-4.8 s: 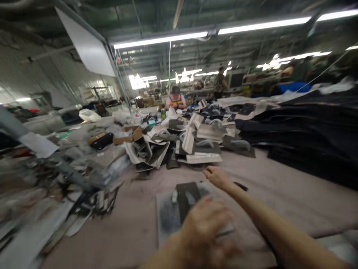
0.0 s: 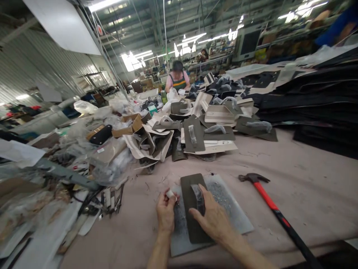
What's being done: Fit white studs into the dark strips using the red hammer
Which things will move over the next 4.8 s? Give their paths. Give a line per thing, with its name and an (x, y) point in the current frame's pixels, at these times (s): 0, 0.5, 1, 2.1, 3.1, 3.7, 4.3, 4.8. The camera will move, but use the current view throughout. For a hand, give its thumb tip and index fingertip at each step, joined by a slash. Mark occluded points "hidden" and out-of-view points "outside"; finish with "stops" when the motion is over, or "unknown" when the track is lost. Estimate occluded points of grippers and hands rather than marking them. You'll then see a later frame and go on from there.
red and black claw hammer: (268, 202) (268, 202) (268, 202) (269, 206) (211, 195) (250, 190) (261, 197) (261, 197)
small white cylindrical punch tool: (170, 195) (179, 185) (184, 186) (190, 192) (190, 192) (189, 192) (181, 179) (134, 187)
dark strip with wrapped handle: (197, 205) (199, 224) (201, 223) (202, 224) (202, 224) (202, 224) (201, 226) (200, 188)
left hand: (175, 194)/(169, 189) (183, 185)/(179, 182) (188, 186)/(186, 185) (191, 195)/(193, 190) (190, 195)/(194, 193) (192, 196)/(193, 190) (187, 180)/(183, 179) (140, 185)/(138, 185)
right hand: (196, 206)/(199, 186) (196, 217)/(195, 211) (198, 217)/(196, 213) (262, 204)/(268, 210) (209, 200)/(217, 207) (249, 190)/(255, 202) (208, 225)/(195, 221) (208, 173)/(211, 176)

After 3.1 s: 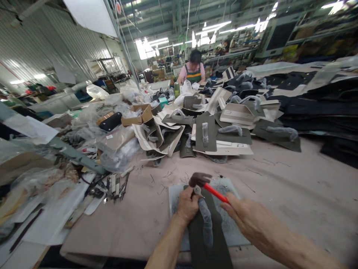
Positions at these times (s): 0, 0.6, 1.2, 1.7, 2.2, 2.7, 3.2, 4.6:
red and black claw hammer: (223, 199) (263, 198) (275, 209) (275, 209) (275, 209) (275, 209) hidden (262, 201)
small white cylindrical punch tool: (197, 191) (196, 191) (189, 176) (142, 178) (182, 184) (187, 186) (191, 189) (191, 190)
dark strip with wrapped handle: (206, 226) (206, 226) (206, 227) (211, 190) (199, 226) stops
left hand: (197, 194)/(201, 193) (199, 195)/(201, 190) (196, 178)/(191, 176) (149, 177)/(146, 177) (187, 186)/(186, 184) (190, 188)/(191, 187) (192, 194)/(195, 188) (192, 196)/(195, 192)
right hand: (222, 205)/(229, 213) (264, 199)/(268, 212) (213, 227)/(199, 221) (223, 176)/(225, 178) (193, 209)/(194, 208) (223, 208)/(222, 202) unknown

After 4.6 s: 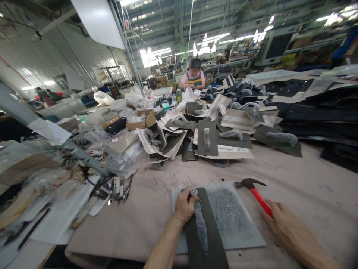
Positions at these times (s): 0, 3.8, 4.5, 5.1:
small white cylindrical punch tool: (194, 193) (175, 192) (181, 188) (184, 188)
dark strip with wrapped handle: (208, 139) (195, 213) (196, 224) (198, 226)
left hand: (195, 199)/(197, 194) (182, 187)/(179, 187) (187, 189)/(186, 188) (188, 190)/(189, 190)
right hand: (262, 209)/(262, 207) (200, 235)/(195, 211) (198, 230)/(192, 209) (198, 232)/(192, 217)

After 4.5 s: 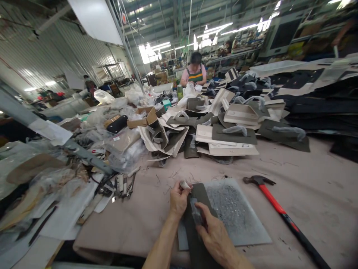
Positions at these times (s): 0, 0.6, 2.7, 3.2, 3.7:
dark strip with wrapped handle: (200, 220) (201, 220) hidden hidden (188, 200)
right hand: (202, 226)/(195, 206) (202, 228)/(195, 214) unknown

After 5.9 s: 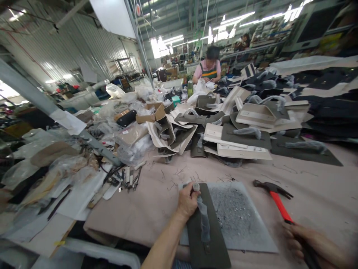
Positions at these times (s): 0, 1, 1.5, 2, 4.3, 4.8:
red and black claw hammer: (285, 214) (232, 199) (235, 199) (271, 201) stops
right hand: (283, 222)/(291, 232) (240, 212)/(247, 219) (240, 209)/(245, 218) unknown

